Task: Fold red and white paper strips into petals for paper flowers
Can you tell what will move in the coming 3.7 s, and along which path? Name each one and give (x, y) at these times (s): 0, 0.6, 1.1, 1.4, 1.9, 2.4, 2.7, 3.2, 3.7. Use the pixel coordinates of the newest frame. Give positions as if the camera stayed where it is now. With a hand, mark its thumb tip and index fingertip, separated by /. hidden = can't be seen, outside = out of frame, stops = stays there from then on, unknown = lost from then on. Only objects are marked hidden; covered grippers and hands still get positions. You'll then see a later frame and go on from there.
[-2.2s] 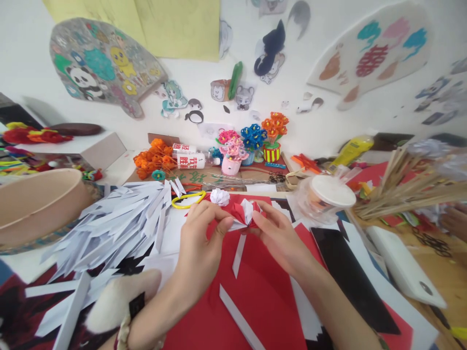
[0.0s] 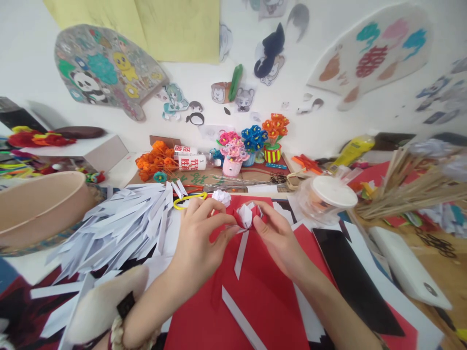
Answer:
white folded paper flower with strip tail: (245, 216) (247, 216) (240, 207) (240, 208) (242, 209) (242, 208) (247, 212) stops
left hand: (233, 224)/(237, 228) (236, 223)/(238, 233) (222, 214)/(220, 213) (225, 216)/(223, 215) (229, 219)/(225, 219) (225, 214)/(221, 217) (227, 219)/(229, 224) (230, 218)/(231, 222) (231, 219)/(233, 223)

